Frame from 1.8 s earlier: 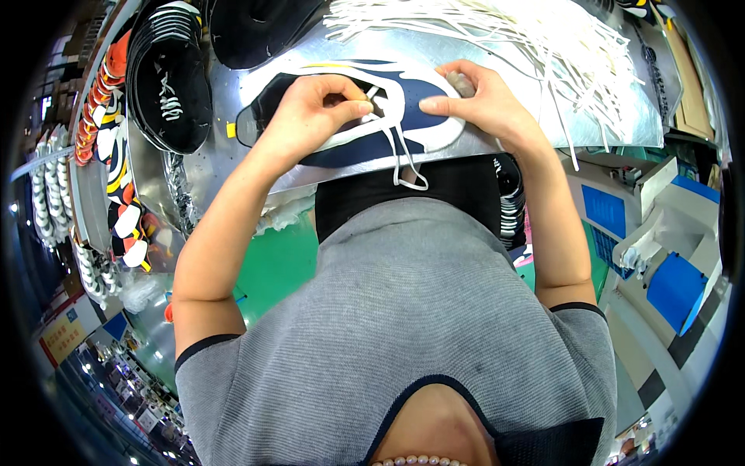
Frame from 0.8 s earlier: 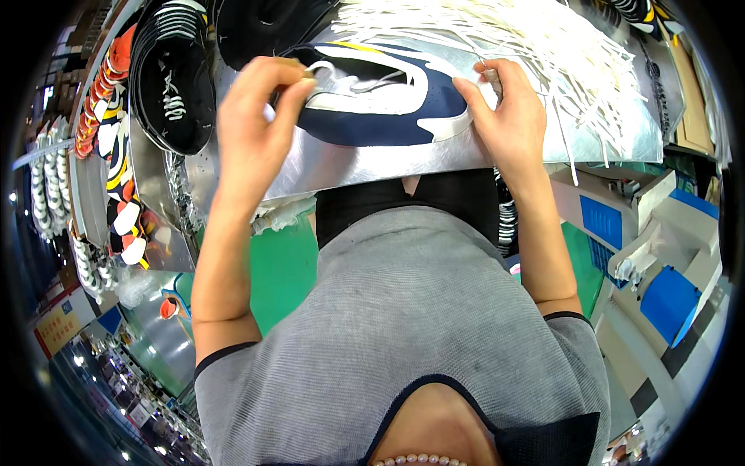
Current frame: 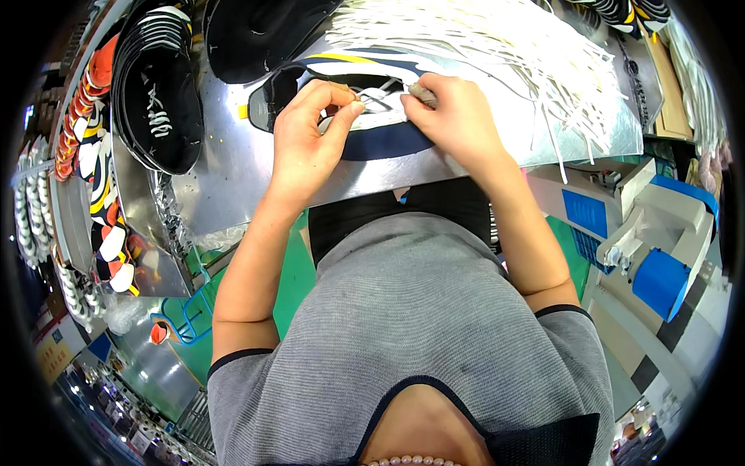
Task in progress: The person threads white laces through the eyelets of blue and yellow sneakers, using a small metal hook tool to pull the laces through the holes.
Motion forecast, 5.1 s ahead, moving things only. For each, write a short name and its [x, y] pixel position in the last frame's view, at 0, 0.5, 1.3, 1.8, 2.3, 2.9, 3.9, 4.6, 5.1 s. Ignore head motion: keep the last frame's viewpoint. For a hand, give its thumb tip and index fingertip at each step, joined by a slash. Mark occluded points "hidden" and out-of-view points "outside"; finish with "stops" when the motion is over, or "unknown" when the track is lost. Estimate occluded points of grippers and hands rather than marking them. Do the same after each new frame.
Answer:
navy, white and yellow sneaker upper: [359, 107] [362, 111] [403, 112] [370, 116] [368, 119] [375, 116] [387, 122] [364, 129] [371, 128]
white shoelace: [375, 97] [240, 103] [426, 120] [411, 135] [416, 137] [418, 135] [424, 135] [249, 101] [418, 129]
small metal hook tool with wrapped handle: [423, 94] [439, 45] [465, 102] [430, 89] [445, 106] [445, 110] [426, 71] [443, 99] [458, 125]
left hand: [357, 109]/[350, 105] [129, 142]/[127, 139] [427, 81]/[418, 73] [385, 75]/[383, 103] [388, 100]/[380, 99] [398, 103]/[386, 105] [390, 121]/[392, 107] unknown
right hand: [395, 96]/[427, 103] [422, 46]/[427, 49] [446, 96]/[435, 85] [405, 97]/[415, 76] [423, 105]/[429, 95] [431, 106]/[434, 104] [417, 75]/[424, 64] [411, 73]/[426, 68] [449, 125]/[449, 104]

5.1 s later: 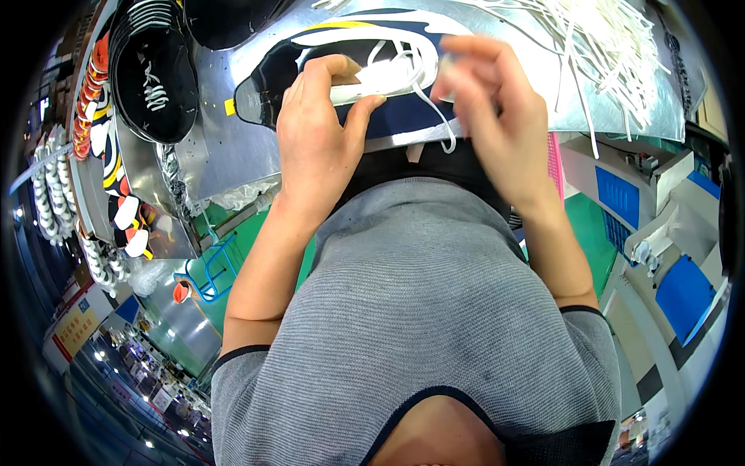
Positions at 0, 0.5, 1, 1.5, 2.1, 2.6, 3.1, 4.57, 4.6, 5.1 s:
navy, white and yellow sneaker upper: [355, 79] [355, 73] [355, 74] [359, 82] [368, 93] [360, 101] [351, 102] [370, 83] [369, 83] [359, 66]
white shoelace: [413, 79] [395, 68] [389, 72] [389, 78] [400, 99] [393, 137] [385, 98] [399, 72] [398, 71] [404, 55]
small metal hook tool with wrapped handle: [456, 72] [437, 113] [415, 108] [406, 112] [532, 100] [411, 108] [389, 47] [453, 50] [453, 50] [458, 124]
left hand: [378, 100]/[358, 84] [380, 103]/[354, 83] [372, 113]/[364, 79] [375, 119]/[367, 86] [376, 142]/[373, 132] [374, 156]/[376, 150] [371, 96]/[336, 55] [340, 72]/[331, 41] [336, 72]/[330, 42] [380, 89]/[361, 73]
right hand: [444, 71]/[445, 48] [418, 109]/[428, 94] [402, 104]/[419, 83] [402, 105]/[418, 89] [463, 105]/[472, 84] [391, 118]/[384, 98] [363, 63]/[361, 57] [429, 54]/[443, 46] [429, 50]/[444, 43] [443, 129]/[452, 122]

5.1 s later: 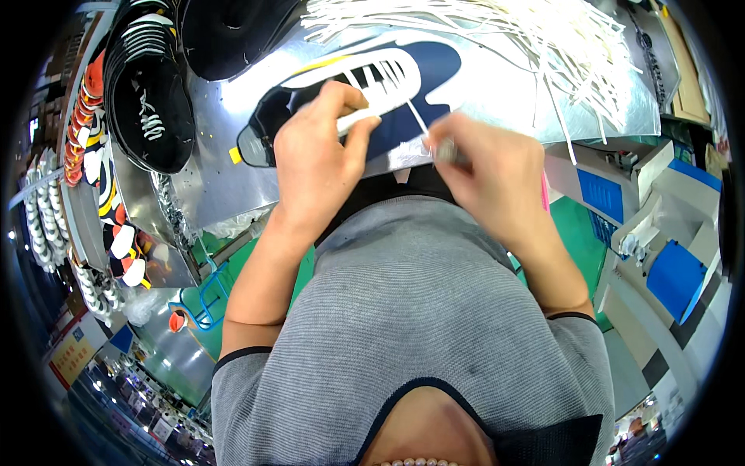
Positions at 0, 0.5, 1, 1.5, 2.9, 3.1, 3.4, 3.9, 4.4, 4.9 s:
navy, white and yellow sneaker upper: [355, 99] [350, 67] [359, 93] [359, 92] [359, 98] [355, 107] [354, 123] [360, 125] [361, 123] [374, 129]
white shoelace: [396, 87] [398, 75] [395, 85] [405, 78] [389, 87] [395, 118] [385, 138] [396, 123] [396, 115] [425, 117]
small metal hook tool with wrapped handle: [447, 149] [434, 119] [429, 68] [438, 68] [409, 116] [491, 112] [389, 115] [488, 22] [500, 4] hidden
left hand: [375, 120]/[358, 106] [376, 110]/[365, 94] [370, 112]/[375, 90] [392, 111]/[370, 96] [394, 131]/[383, 120] [380, 142]/[373, 135] [370, 148]/[370, 142] [383, 153]/[378, 131] [362, 94]/[344, 72] [378, 112]/[352, 76]
right hand: [434, 154]/[442, 148] [401, 144]/[406, 145] [407, 73]/[408, 56] [420, 68]/[429, 46] [404, 113]/[412, 115] [443, 129]/[446, 110] [398, 122]/[391, 110] [474, 21]/outside outside outside

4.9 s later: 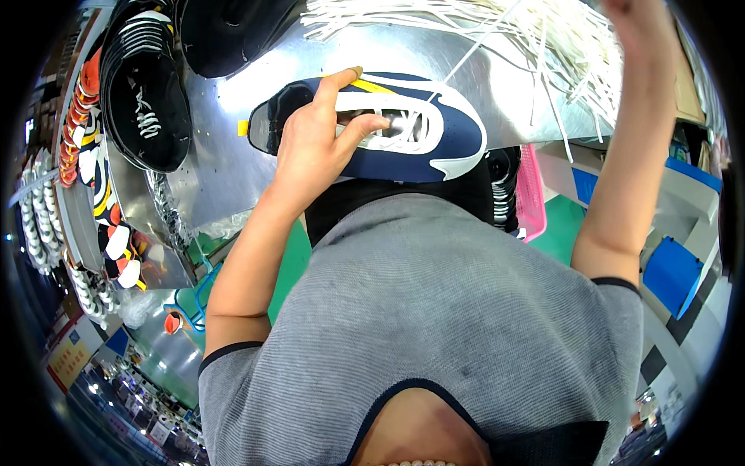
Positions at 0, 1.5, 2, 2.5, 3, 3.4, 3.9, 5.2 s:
navy, white and yellow sneaker upper: [368, 128] [357, 121] [361, 121] [372, 102] [365, 98] [363, 99] [367, 96] [358, 97]
white shoelace: [419, 114] [390, 116] [382, 108] [384, 106] [386, 100] [380, 87] [391, 87] [363, 83]
small metal hook tool with wrapped handle: hidden [452, 82] [420, 127] [416, 161] [415, 131] [418, 101] [416, 132] [385, 127]
left hand: [372, 111]/[345, 77] [364, 114]/[339, 71] [374, 115]/[351, 62] [365, 66]/[353, 48] [358, 137]/[348, 114] [376, 124]/[352, 108] [380, 129]/[363, 114] [370, 134]/[362, 109]
right hand: outside [425, 88]/[423, 73] [408, 118]/[394, 98] [387, 177]/[384, 166] [383, 135]/[390, 131] [387, 107]/[393, 96] [404, 128]/[416, 129] [390, 126]/[396, 132]

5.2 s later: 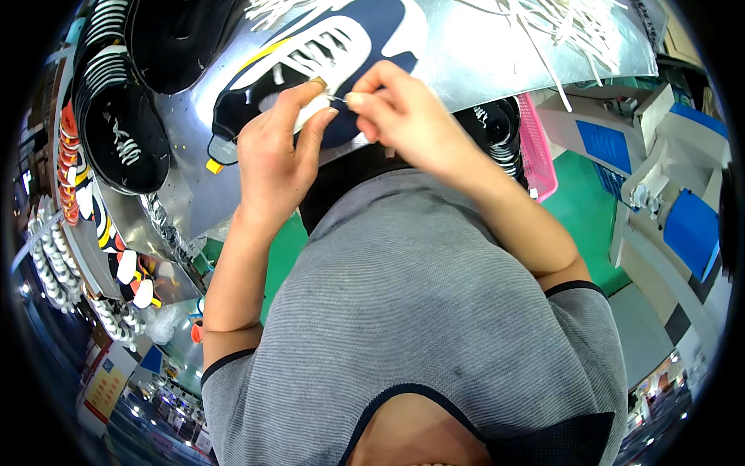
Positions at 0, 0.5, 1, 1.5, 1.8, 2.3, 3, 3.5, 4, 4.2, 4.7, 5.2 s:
navy, white and yellow sneaker upper: [317, 76] [324, 84] [331, 109] [333, 114] [331, 110] [329, 112] [337, 103] [326, 107] [145, 189] [139, 157] [141, 148] [141, 148]
white shoelace: [320, 61] [342, 69] [361, 97] [357, 106] [357, 99] [363, 99] [364, 88] [349, 94] [164, 150] [137, 165] [140, 152] [140, 152]
small metal hook tool with wrapped handle: [349, 103] [361, 102] [401, 35] [384, 89] [374, 120] [426, 80] [419, 69] [427, 27] [391, 36] [347, 40] hidden hidden
navy, white and yellow sneaker upper: [180, 41] [180, 41] [180, 41] [180, 41] [180, 41] [180, 41] [180, 41] [180, 41] [180, 41] [180, 41] [167, 16] [196, 111]
left hand: [333, 112]/[319, 88] [341, 123]/[323, 92] [326, 135]/[343, 127] [325, 136]/[324, 98] [315, 86]/[302, 61] [325, 85]/[310, 64] [322, 75]/[309, 60] [289, 183]/[257, 163] [147, 130]/[141, 132] [134, 102]/[123, 121] [175, 85]/[175, 92] [343, 104]/[323, 64]
right hand: [353, 100]/[364, 105] [361, 104]/[371, 104] [380, 40]/[385, 24] [391, 118]/[383, 104] [385, 120]/[384, 114] [408, 89]/[401, 76] [402, 76]/[407, 68] [402, 40]/[398, 36] [359, 50]/[363, 42] [333, 42]/[327, 27] [302, 3]/[300, 0] unknown

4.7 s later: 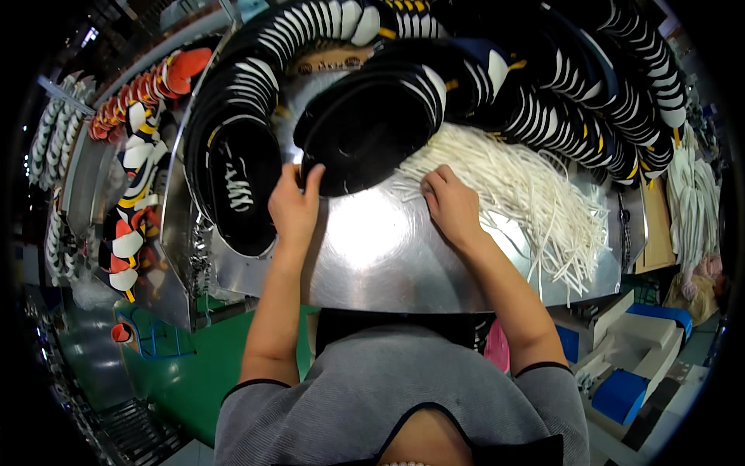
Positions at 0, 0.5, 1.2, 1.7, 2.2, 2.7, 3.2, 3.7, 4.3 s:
small metal hook tool with wrapped handle: hidden hidden [441, 245] [442, 263] [450, 272] [516, 253] [476, 240] [500, 229] hidden
navy, white and yellow sneaker upper: [367, 134] [356, 235] [396, 260] [403, 258] [404, 267] [404, 268] [402, 255] [417, 252] [438, 204]
white shoelace: hidden [543, 250] [418, 263] [418, 268] [420, 280] [414, 283] [411, 275] [432, 263] [412, 247]
left hand: [308, 169]/[300, 171] [429, 284]/[436, 258] [406, 220]/[408, 235] [417, 244]/[423, 246] [419, 255]/[423, 254] [406, 265]/[413, 257] [402, 249]/[401, 236] [403, 264]/[399, 246] [406, 227]/[399, 213]
right hand: [427, 190]/[427, 187] [567, 180]/[570, 159] [425, 243]/[419, 245] [424, 261]/[421, 264] [443, 269]/[443, 266] [484, 259]/[494, 241] [446, 244]/[459, 225] [479, 229]/[484, 216] [418, 333]/[420, 328]

